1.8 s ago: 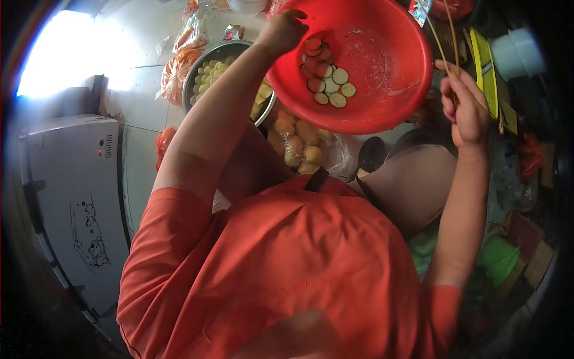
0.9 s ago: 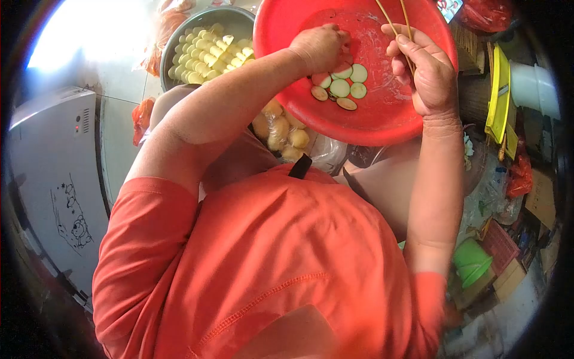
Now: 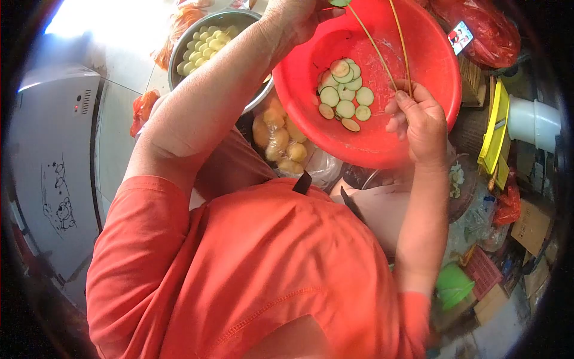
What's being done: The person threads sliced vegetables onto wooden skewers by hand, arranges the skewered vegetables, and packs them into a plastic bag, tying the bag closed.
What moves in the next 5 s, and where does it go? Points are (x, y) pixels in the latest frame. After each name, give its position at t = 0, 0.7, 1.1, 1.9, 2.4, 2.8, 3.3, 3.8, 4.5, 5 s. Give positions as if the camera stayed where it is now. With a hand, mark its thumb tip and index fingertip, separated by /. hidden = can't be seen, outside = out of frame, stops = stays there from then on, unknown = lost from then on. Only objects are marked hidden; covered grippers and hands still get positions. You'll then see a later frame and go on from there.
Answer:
pair of wooden skewers: (390, 49) (393, 52) (392, 52) (388, 51) (408, 55) (409, 59) (386, 42) (390, 44) (393, 44) (412, 52)
green eggplant slice: (340, 2) (346, 8) (357, 13) (392, 81) (406, 78) (408, 85) (399, 89) (403, 92) (400, 88) (413, 87)
green eggplant slice: hidden hidden hidden hidden hidden hidden hidden hidden (393, 71) (406, 68)
left hand: outside outside (351, 3)/(352, 4) (397, 64)/(394, 70) (347, 105)/(351, 104) (356, 76)/(352, 71) outside outside (390, 62)/(391, 73) (372, 97)/(365, 86)
right hand: (401, 92)/(393, 87) (402, 94)/(394, 89) (399, 94)/(391, 87) (396, 85)/(391, 80) (411, 86)/(404, 82) (414, 92)/(406, 87) (405, 96)/(398, 92) (407, 99)/(403, 95) (404, 92)/(398, 87) (416, 91)/(409, 89)

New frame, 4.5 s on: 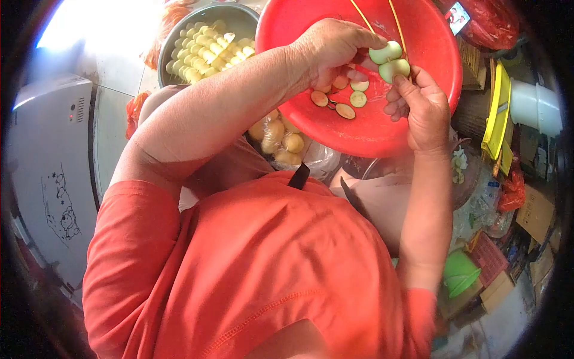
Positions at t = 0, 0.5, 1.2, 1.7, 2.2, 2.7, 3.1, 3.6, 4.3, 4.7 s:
pair of wooden skewers: (383, 23) (404, 30) (380, 22) (375, 17) (377, 19) (380, 22) (381, 17) (389, 25) (395, 30) (387, 28)
green eggplant slice: (395, 70) (408, 68) (399, 73) (396, 73) (395, 73) (394, 73) (394, 67) (398, 68) (404, 71) (402, 76)
green eggplant slice: (386, 52) (400, 48) (388, 54) (384, 53) (384, 54) (384, 54) (383, 49) (389, 48) (395, 51) (390, 57)
green eggplant slice: hidden hidden hidden hidden hidden outside (373, 31) (379, 30) (384, 33) (381, 38)
left hand: (382, 42)/(384, 54) (366, 81)/(358, 71) outside outside outside outside (351, 14)/(356, 21) (336, 55)/(328, 47) (338, 58)/(331, 55) outside
right hand: (399, 74)/(392, 69) (413, 73)/(405, 71) (404, 78)/(397, 74) (400, 77)/(394, 74) unknown

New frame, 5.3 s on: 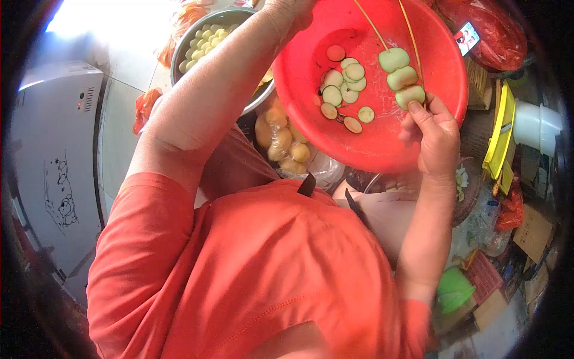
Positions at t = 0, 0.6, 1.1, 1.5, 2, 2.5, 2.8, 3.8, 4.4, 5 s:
pair of wooden skewers: (398, 45) (400, 46) (405, 48) (410, 50) (407, 52) (409, 52) (407, 49) stops
green eggplant slice: hidden hidden hidden hidden hidden (370, 48) hidden hidden (379, 33) (378, 32)
left hand: outside (376, 21)/(378, 30) (360, 65)/(357, 58) (358, 48)/(348, 35) (359, 84)/(362, 75) (366, 37)/(367, 35) outside outside (377, 19)/(378, 32) (337, 97)/(340, 93)

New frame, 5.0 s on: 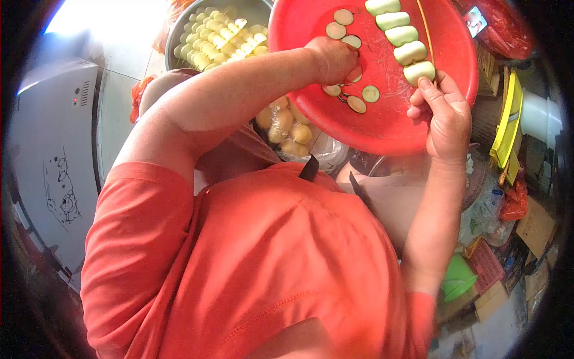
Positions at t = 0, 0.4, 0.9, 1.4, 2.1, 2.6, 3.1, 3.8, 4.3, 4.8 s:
left hand: (339, 75)/(342, 71) (353, 9)/(353, 8) outside outside outside (346, 73)/(351, 67) outside outside outside outside

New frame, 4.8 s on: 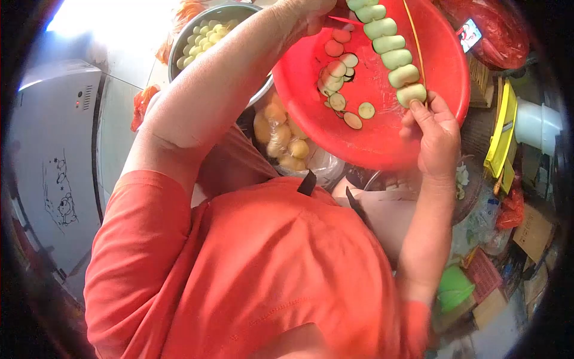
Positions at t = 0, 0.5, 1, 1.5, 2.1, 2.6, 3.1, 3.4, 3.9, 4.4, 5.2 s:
pair of wooden skewers: (404, 45) (406, 42) (403, 41) (402, 40) (401, 39) (401, 42) (421, 38) (414, 37) (410, 39) (409, 36) (402, 38)
green eggplant slice: (412, 94) (414, 88) (412, 90) (411, 90) (410, 89) (411, 92) (424, 85) (420, 84) (416, 86) (416, 87) (410, 90)
green eggplant slice: (404, 76) (405, 70) (402, 72) (402, 71) (402, 70) (402, 74) (417, 66) (412, 66) (407, 68) (407, 68) (401, 71)
green eggplant slice: (396, 59) (398, 54) (394, 54) (394, 54) (394, 53) (395, 56) (411, 50) (405, 50) (400, 52) (399, 51) (393, 54)
green eggplant slice: (388, 44) (389, 41) (386, 40) (385, 39) (384, 38) (386, 40) (404, 35) (397, 36) (392, 38) (391, 36) (386, 39)
green eggplant slice: (380, 29) (381, 26) (376, 25) (375, 24) (374, 22) (376, 25) (396, 20) (390, 22) (383, 25) (382, 21) (377, 24)
green eggplant slice: (371, 13) (371, 13) (366, 10) (365, 9) (364, 7) (366, 9) (388, 6) (381, 9) (375, 12) (372, 8) (368, 9)
green eggplant slice: (361, 3) (357, 3) (353, 3) (353, 0) outside outside outside outside (367, 1) outside outside
left hand: outside/(366, 3) (336, 69)/(334, 63) outside outside outside outside outside (342, 39)/(347, 32) (340, 47)/(341, 36) outside outside

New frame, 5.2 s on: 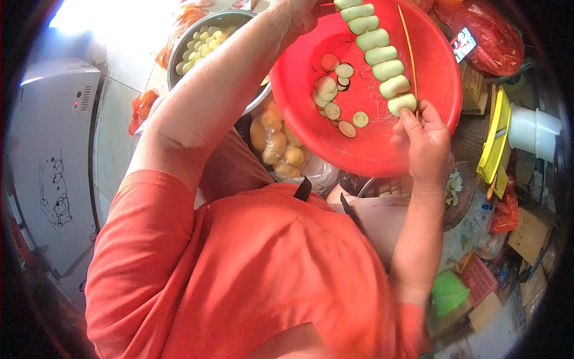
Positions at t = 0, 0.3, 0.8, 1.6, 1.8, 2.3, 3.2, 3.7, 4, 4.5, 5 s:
green eggplant slice: (387, 69) (386, 71) (385, 72) (386, 71) (385, 64) (385, 69) (383, 71) (393, 65) (396, 64) (396, 61) (383, 63)
green eggplant slice: (381, 55) (379, 56) (379, 57) (379, 57) (378, 50) (379, 55) (378, 57) (393, 51) (389, 51) (390, 47) (377, 46)
green eggplant slice: (373, 39) (371, 41) (372, 41) (371, 42) (370, 36) (373, 43) (371, 45) (383, 39) (382, 39) (385, 34) (370, 32)
green eggplant slice: (364, 25) (363, 26) (363, 26) (363, 27) (362, 21) (368, 30) (363, 33) (375, 27) (376, 26) (379, 20) (362, 15)
green eggplant slice: (358, 13) (357, 14) (357, 13) (357, 16) (357, 11) (362, 17) (357, 20) (370, 15) (371, 16) (372, 11) (357, 1)
green eggplant slice: (349, 3) (347, 3) (348, 3) (350, 8) (350, 3) (353, 8) (351, 10) (363, 9) hidden hidden hidden
left hand: outside outside outside outside/(353, 0) outside (368, 26)/(370, 24) (347, 0)/(351, 1) (390, 46)/(388, 48) (393, 61)/(395, 57) (399, 67)/(397, 55) (388, 71)/(384, 53)
right hand: (406, 108)/(402, 106) (403, 110)/(399, 107) (401, 110)/(399, 107) (402, 110)/(398, 105) (404, 105)/(399, 101) (400, 107)/(396, 104) (399, 108)/(394, 106) (407, 104)/(401, 100) (407, 104)/(401, 101) (406, 102)/(401, 102) (395, 109)/(388, 106)

